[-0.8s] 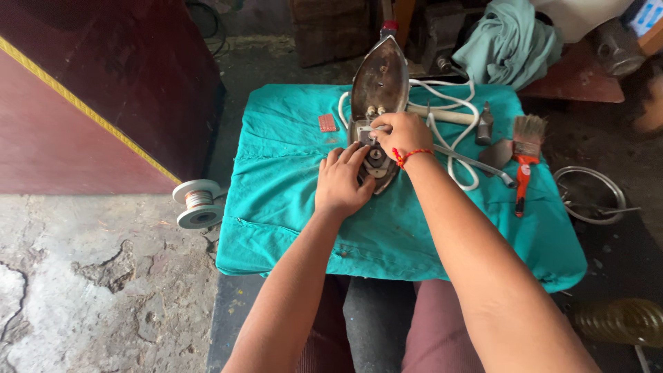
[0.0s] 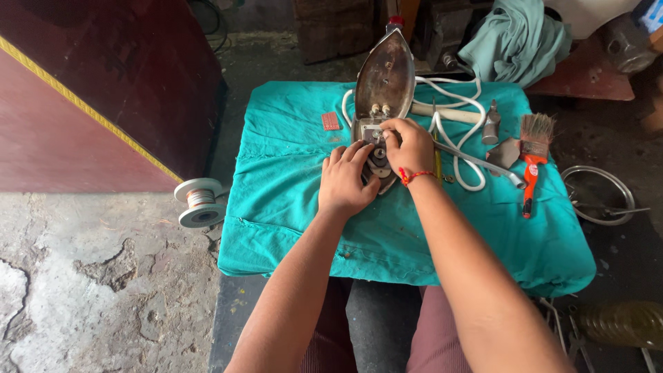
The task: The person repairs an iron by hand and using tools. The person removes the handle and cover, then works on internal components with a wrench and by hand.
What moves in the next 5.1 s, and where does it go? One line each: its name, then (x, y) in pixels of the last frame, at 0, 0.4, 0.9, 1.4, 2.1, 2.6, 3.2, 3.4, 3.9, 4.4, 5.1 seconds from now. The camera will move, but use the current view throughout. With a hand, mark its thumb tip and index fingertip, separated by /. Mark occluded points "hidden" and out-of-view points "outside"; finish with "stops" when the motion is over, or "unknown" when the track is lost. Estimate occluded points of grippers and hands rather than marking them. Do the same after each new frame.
metal iron cover with red-tipped handle: (385, 75) (385, 75) (385, 75) (385, 75) (385, 75) (385, 75) (385, 75) (385, 75) (385, 75) (404, 78) (400, 90)
left hand: (374, 180)/(370, 143) (374, 181)/(370, 144) (374, 182)/(371, 145) (375, 181)/(372, 144) (371, 176)/(372, 143) (372, 177)/(372, 144) (373, 174)/(371, 143) (372, 174)/(372, 144) (373, 169)/(369, 139) (404, 63)/outside (389, 76)/(399, 68)
right hand: (387, 131)/(384, 125) (384, 134)/(377, 128) (384, 136)/(380, 129) (387, 137)/(375, 131) (417, 119)/(402, 121) (392, 123)/(382, 127) (396, 121)/(385, 129) (396, 121)/(385, 130) stops

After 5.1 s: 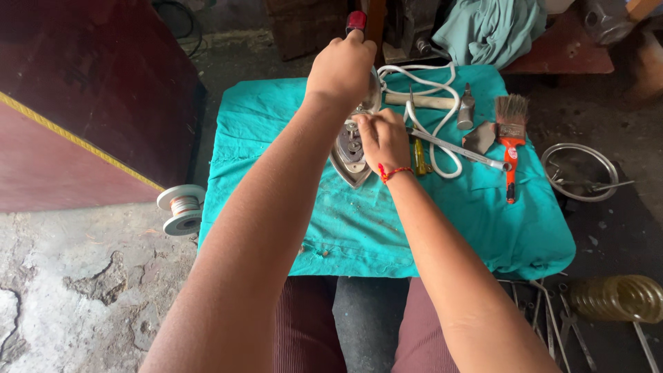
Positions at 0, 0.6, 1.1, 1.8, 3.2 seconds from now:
left hand: (355, 70)/(364, 61) (356, 70)/(364, 63) (356, 71)/(364, 63) (358, 71)/(364, 63) (333, 85)/(344, 65)

